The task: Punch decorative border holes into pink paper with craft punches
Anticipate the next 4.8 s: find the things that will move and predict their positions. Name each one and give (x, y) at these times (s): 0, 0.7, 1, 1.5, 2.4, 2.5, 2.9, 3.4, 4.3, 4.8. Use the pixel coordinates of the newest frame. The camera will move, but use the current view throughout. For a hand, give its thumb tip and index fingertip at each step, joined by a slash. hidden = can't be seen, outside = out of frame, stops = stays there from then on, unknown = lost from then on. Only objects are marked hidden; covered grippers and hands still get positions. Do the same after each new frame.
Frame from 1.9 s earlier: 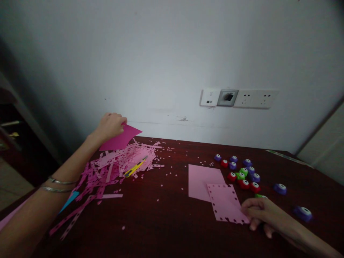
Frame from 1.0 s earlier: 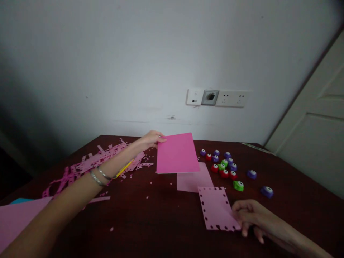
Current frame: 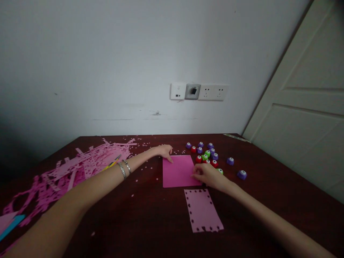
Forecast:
magenta paper sheet: (180, 171) (180, 167) (178, 145) (175, 153) (175, 149) (177, 148) (208, 131) (210, 133) (213, 138) (215, 140)
plain light pink paper sheet: hidden (183, 149) (183, 133) (177, 142) hidden hidden hidden hidden hidden hidden
left hand: (172, 164)/(170, 157) (173, 155)/(171, 154) (170, 138)/(170, 136) (169, 152)/(168, 147) (171, 146)/(171, 145) (170, 144)/(171, 143) (187, 171)/(190, 162) (147, 142)/(138, 138) (151, 138)/(142, 134) (163, 157)/(162, 149)
right hand: (193, 175)/(194, 177) (190, 169)/(196, 169) (190, 150)/(192, 143) (180, 153)/(181, 151) (178, 152)/(178, 150) (183, 148)/(183, 147) (209, 134)/(210, 131) (212, 137)/(213, 134) (214, 141)/(215, 140) (216, 143)/(217, 141)

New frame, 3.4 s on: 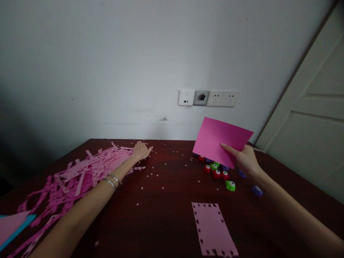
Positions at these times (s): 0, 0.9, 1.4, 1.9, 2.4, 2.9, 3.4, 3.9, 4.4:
magenta paper sheet: (221, 142) (225, 147) (227, 149) (228, 151) (230, 155) (241, 153) (243, 155) (244, 153) (198, 174)
left hand: (153, 147)/(145, 143) (158, 144)/(149, 138) (170, 164)/(168, 155) (200, 185)/(201, 184) (200, 180)/(201, 182) (218, 184)/(218, 186) (221, 190)/(219, 193) (214, 185)/(214, 185) (130, 146)/(131, 145)
right hand: (223, 146)/(224, 142) (225, 151)/(227, 149) (228, 153)/(229, 151) (230, 154)/(231, 152) (232, 158)/(233, 156) (242, 156)/(244, 153) (244, 158)/(246, 156) (245, 156)/(246, 153) (202, 173)/(202, 173)

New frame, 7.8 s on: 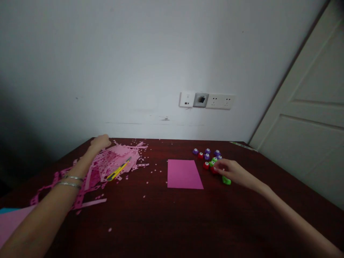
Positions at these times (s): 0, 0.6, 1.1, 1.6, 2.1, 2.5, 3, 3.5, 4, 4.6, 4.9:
red craft punch: (206, 166) (201, 160) (196, 155) (192, 153) (191, 153) (186, 149) (172, 145) stops
purple craft punch: (195, 151) (195, 151) (195, 151) (195, 151) (195, 151) (195, 151) (195, 151) (195, 151) (195, 151) (189, 140) (185, 146)
right hand: (214, 169)/(213, 170) (202, 162)/(199, 161) (199, 157)/(193, 155) (194, 155)/(189, 152) (192, 155)/(187, 152) (186, 151)/(184, 150) (172, 148)/(170, 147) (192, 151)/(191, 147) (196, 152)/(193, 147) (192, 140)/(188, 136) (184, 148)/(185, 140)

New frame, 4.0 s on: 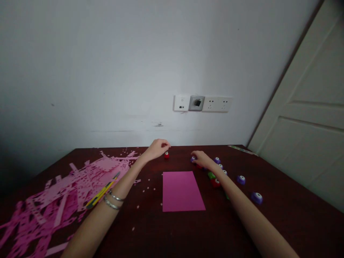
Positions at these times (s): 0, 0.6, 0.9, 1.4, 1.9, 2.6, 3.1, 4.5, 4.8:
red craft punch: (199, 165) (199, 165) (199, 165) (199, 165) (200, 164) (180, 156) (160, 157) (166, 155) (166, 155)
purple craft punch: (193, 159) (186, 150) (182, 155) (172, 154) stops
purple craft punch: (206, 166) (206, 166) (206, 166) (206, 166) (206, 164) (195, 153) (186, 159) hidden (179, 156)
purple craft punch: (207, 159) (207, 159) (207, 159) (207, 159) (207, 159) (207, 159) (207, 159) (197, 146) (185, 145)
purple craft punch: (217, 160) (217, 160) (217, 160) (217, 160) (217, 160) (217, 160) (217, 160) (212, 148) (200, 149)
left hand: (169, 146)/(171, 149) (177, 148)/(179, 150) (167, 149)/(170, 149) (166, 157)/(165, 151) (202, 169)/(198, 160) (178, 156)/(182, 155) (163, 158)/(160, 158) (195, 146)/(199, 148) (183, 145)/(186, 147)
right hand: (194, 160)/(191, 155) (189, 150)/(185, 144) (181, 157)/(181, 148) (174, 158)/(171, 150) (208, 167)/(204, 164) (199, 156)/(192, 151) (184, 162)/(185, 159) (214, 149)/(209, 146) (201, 148)/(197, 145)

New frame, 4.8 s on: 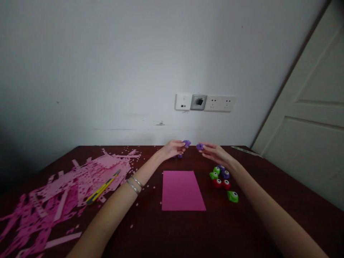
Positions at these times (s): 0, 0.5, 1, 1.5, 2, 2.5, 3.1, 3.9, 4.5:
red craft punch: (217, 183) (217, 183) (217, 183) (217, 183) (217, 183) (217, 183) (217, 183) (193, 158) (164, 158)
purple craft punch: (186, 143) (156, 151) stops
purple craft punch: (200, 147) (187, 155) stops
purple craft punch: (222, 169) (222, 169) (222, 169) (222, 169) (222, 169) (222, 169) (222, 169) (209, 155) (190, 161)
green craft punch: (213, 175) (213, 175) (213, 175) (208, 165) (173, 157) (167, 156) (169, 155) (171, 153) (171, 153)
green craft punch: (217, 171) (217, 171) (217, 171) (216, 169) (199, 154) (186, 159) (185, 153) stops
left hand: (183, 144)/(187, 146) (157, 154)/(157, 151) (212, 174)/(210, 171) (208, 167)/(208, 167) (173, 159)/(175, 160) (169, 159)/(168, 157) (183, 157)/(182, 153) (190, 157)/(192, 157) (165, 157)/(165, 157)
right hand: (202, 148)/(198, 144) (189, 156)/(187, 151) (217, 164)/(217, 164) (218, 173)/(211, 168) (202, 156)/(196, 153) (185, 162)/(187, 157) (199, 159)/(200, 157) (210, 155)/(205, 151) (188, 161)/(189, 157)

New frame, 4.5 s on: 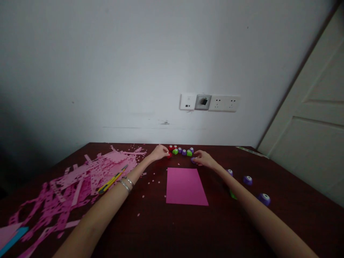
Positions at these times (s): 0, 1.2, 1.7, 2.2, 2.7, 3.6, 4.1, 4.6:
red craft punch: (229, 182) (229, 182) (229, 182) (229, 180) (187, 148) (172, 149) (171, 147) (175, 148)
purple craft punch: (230, 172) hidden (226, 172) (220, 165) (213, 156) (197, 155) hidden hidden
left hand: (170, 155)/(170, 155) (175, 162)/(178, 165) (174, 155)/(176, 151) (233, 185)/(226, 182) (184, 147)/(186, 148) (170, 147)/(174, 148) (170, 147)/(173, 146) (172, 148)/(175, 148)
right hand: (192, 159)/(193, 155) (224, 174)/(225, 170) (226, 175)/(225, 169) (228, 174)/(227, 168) (219, 160)/(209, 149) (197, 156)/(197, 150) (184, 145)/(182, 145) (179, 149)/(176, 151)

